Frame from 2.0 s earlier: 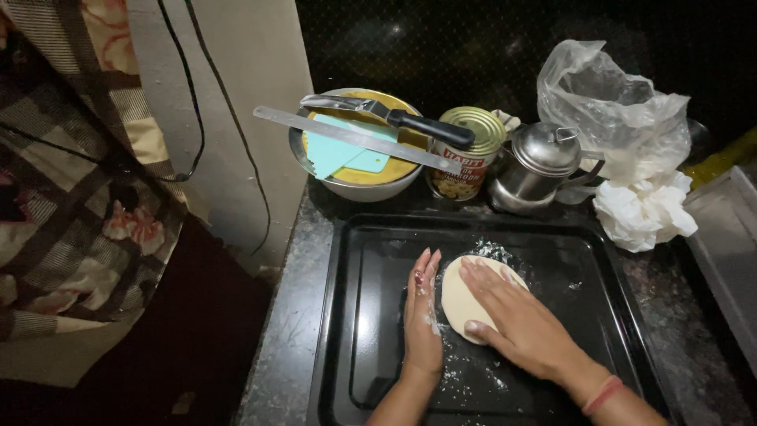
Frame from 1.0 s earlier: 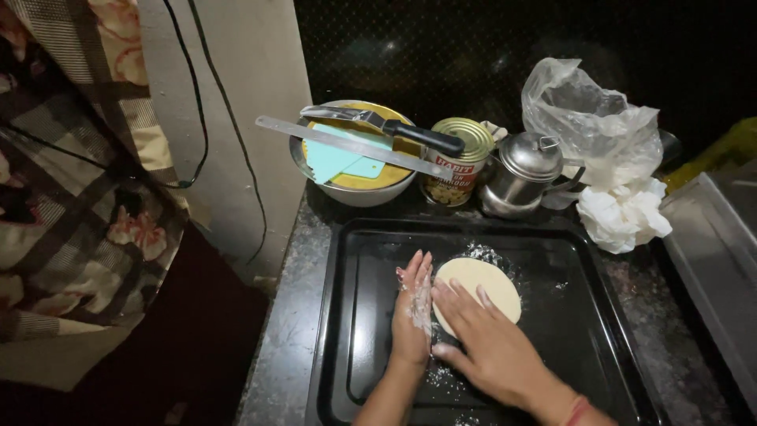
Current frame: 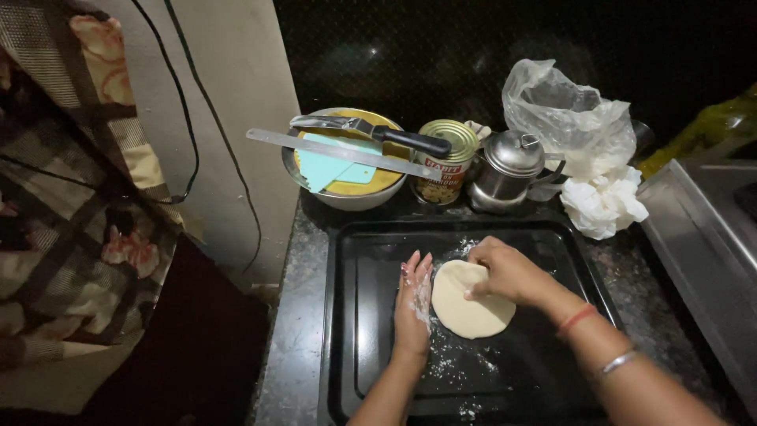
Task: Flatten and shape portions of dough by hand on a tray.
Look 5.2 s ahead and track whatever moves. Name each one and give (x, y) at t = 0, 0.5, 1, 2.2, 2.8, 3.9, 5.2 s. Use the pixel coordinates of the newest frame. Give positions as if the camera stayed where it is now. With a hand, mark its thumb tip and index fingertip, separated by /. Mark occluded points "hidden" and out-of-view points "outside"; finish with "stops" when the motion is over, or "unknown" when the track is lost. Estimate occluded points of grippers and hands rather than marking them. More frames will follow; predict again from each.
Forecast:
round flat piece of dough: (473, 299) (476, 292) (474, 292) (476, 292) (469, 291) (474, 283) (473, 283)
left hand: (402, 272)/(419, 252) (392, 270)/(415, 253) (423, 276)/(427, 256) (394, 270)/(415, 253) stops
right hand: (469, 295)/(476, 270) (488, 299)/(494, 269) (460, 301)/(460, 262) (502, 275)/(504, 258) (460, 300)/(461, 257) (489, 275)/(495, 263) (444, 308)/(442, 259)

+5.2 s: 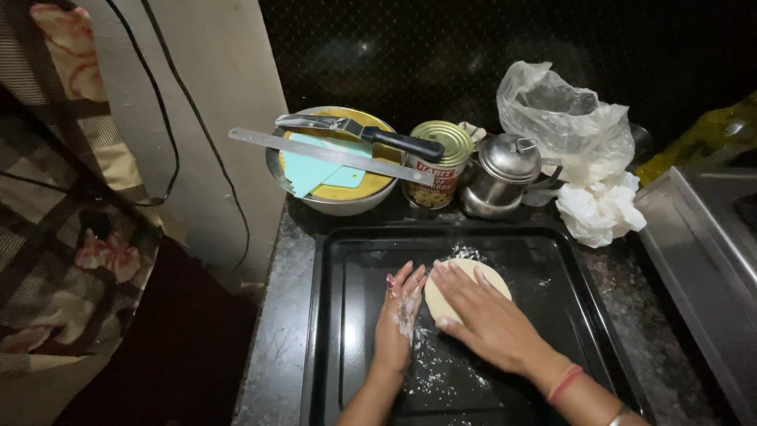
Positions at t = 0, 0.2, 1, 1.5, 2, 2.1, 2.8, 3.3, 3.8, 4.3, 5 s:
right hand: (438, 325)/(436, 272) (432, 339)/(431, 281) (448, 389)/(438, 313) (440, 341)/(437, 282) (453, 312)/(457, 266) (456, 302)/(456, 265) (472, 291)/(475, 273) (455, 316)/(455, 275) (433, 316)/(437, 265) (423, 329)/(420, 277) (440, 360)/(427, 301)

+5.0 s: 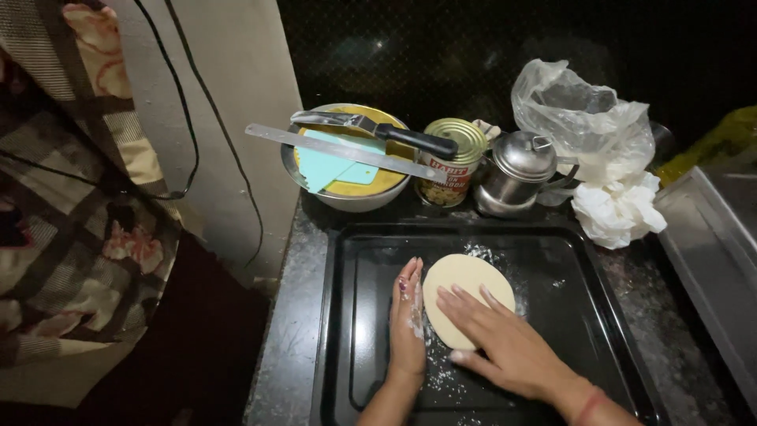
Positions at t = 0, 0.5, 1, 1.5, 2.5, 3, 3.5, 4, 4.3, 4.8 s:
left hand: (401, 283)/(414, 260) (403, 282)/(418, 259) (402, 285)/(416, 262) (395, 283)/(411, 260) (406, 280)/(416, 259) (413, 285)/(419, 260) (431, 302)/(431, 274) (445, 306)/(436, 278) stops
right hand: (450, 355)/(439, 297) (466, 378)/(452, 311) (474, 283)/(484, 258) (494, 290)/(499, 273) (432, 343)/(430, 286) (446, 362)/(434, 307) (467, 381)/(450, 322) (483, 377)/(476, 318) (482, 357)/(483, 301) (475, 327)/(486, 279)

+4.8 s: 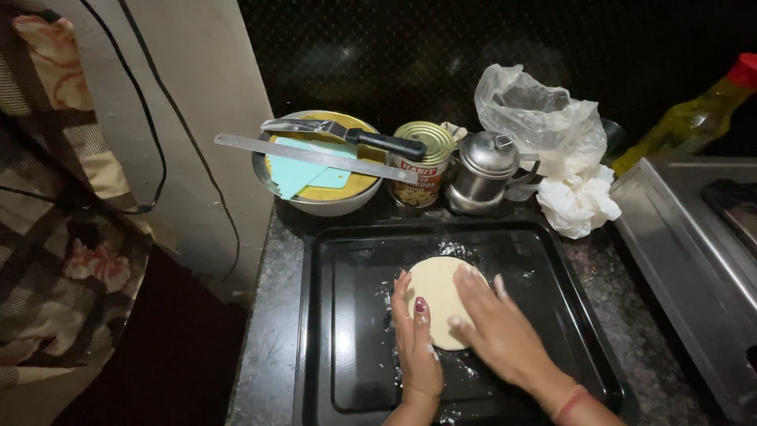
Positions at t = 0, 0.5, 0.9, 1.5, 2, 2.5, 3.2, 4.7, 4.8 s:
left hand: (417, 300)/(408, 274) (388, 288)/(395, 263) (372, 279)/(395, 256) (377, 282)/(388, 258) (386, 280)/(395, 260) (382, 284)/(392, 260) stops
right hand: (452, 321)/(460, 274) (432, 317)/(446, 263) (419, 310)/(424, 264) (413, 366)/(402, 304) (429, 366)/(414, 311) (414, 344)/(404, 292) (425, 313)/(426, 268) (457, 347)/(459, 289) (461, 354)/(462, 291)

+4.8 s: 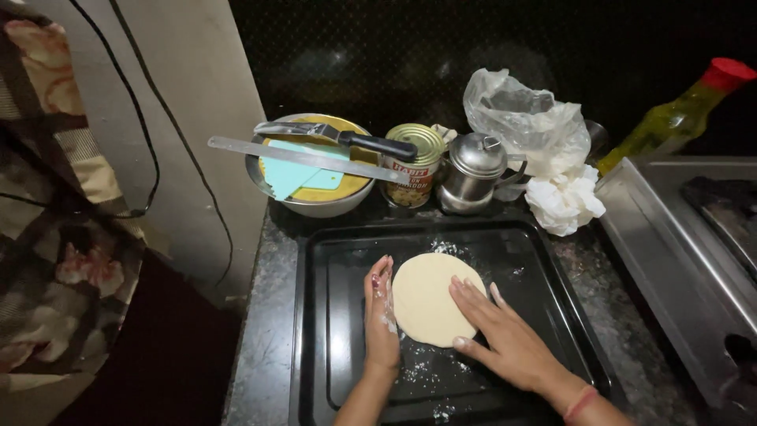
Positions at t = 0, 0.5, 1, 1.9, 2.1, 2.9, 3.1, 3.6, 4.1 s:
left hand: (375, 280)/(387, 258) (373, 278)/(388, 258) (374, 278)/(388, 258) (378, 281)/(383, 258) (378, 280)/(382, 257) (367, 257)/(387, 238) (359, 256)/(384, 239) stops
right hand: (453, 345)/(454, 284) (447, 387)/(445, 312) (432, 391)/(418, 320) (421, 336)/(399, 290) (419, 325)/(399, 282) (452, 259)/(440, 246) (455, 266)/(463, 248) (448, 285)/(444, 266) (458, 297)/(462, 267)

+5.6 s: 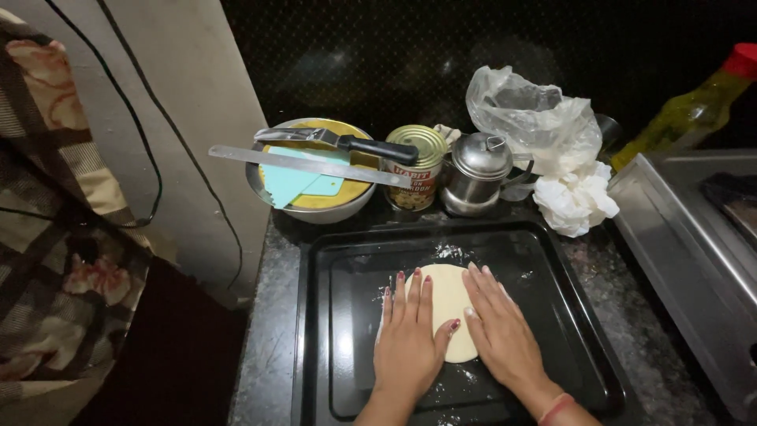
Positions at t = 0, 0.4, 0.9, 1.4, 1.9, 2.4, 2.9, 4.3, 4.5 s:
left hand: (455, 320)/(423, 278) (457, 319)/(436, 277) (454, 313)/(433, 272) (455, 311)/(434, 270) (367, 266)/(379, 244) (365, 273)/(388, 253) (360, 295)/(380, 268) (389, 308)/(398, 283) (392, 308)/(400, 283)
right hand: (469, 311)/(469, 271) (463, 321)/(458, 274) (462, 319)/(455, 274) (457, 315)/(447, 272) (425, 314)/(427, 269) (414, 335)/(410, 284) (421, 365)/(406, 313) (453, 405)/(444, 335) (450, 406)/(446, 330)

